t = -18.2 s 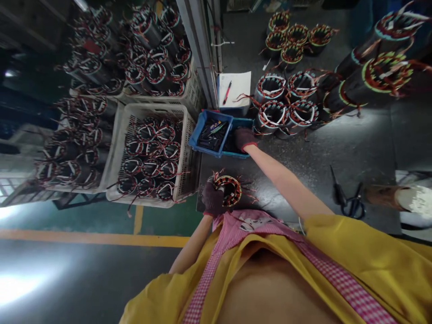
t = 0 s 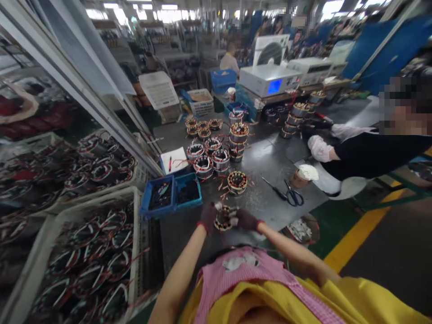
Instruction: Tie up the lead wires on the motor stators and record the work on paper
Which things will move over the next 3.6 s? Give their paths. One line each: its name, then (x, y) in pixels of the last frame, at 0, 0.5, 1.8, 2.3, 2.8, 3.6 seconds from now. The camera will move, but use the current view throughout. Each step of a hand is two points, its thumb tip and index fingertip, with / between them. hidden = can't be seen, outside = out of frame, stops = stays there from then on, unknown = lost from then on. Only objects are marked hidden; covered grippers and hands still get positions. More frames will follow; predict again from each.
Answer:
yellow-rimmed motor stator: (224, 219) (226, 216) (225, 217) (229, 217) (227, 218) (242, 192)
right hand: (229, 222)/(225, 219) (228, 208)/(227, 207) (224, 210)/(225, 210) (231, 210)/(228, 208) (229, 202)/(229, 208) (245, 189)/(243, 182)

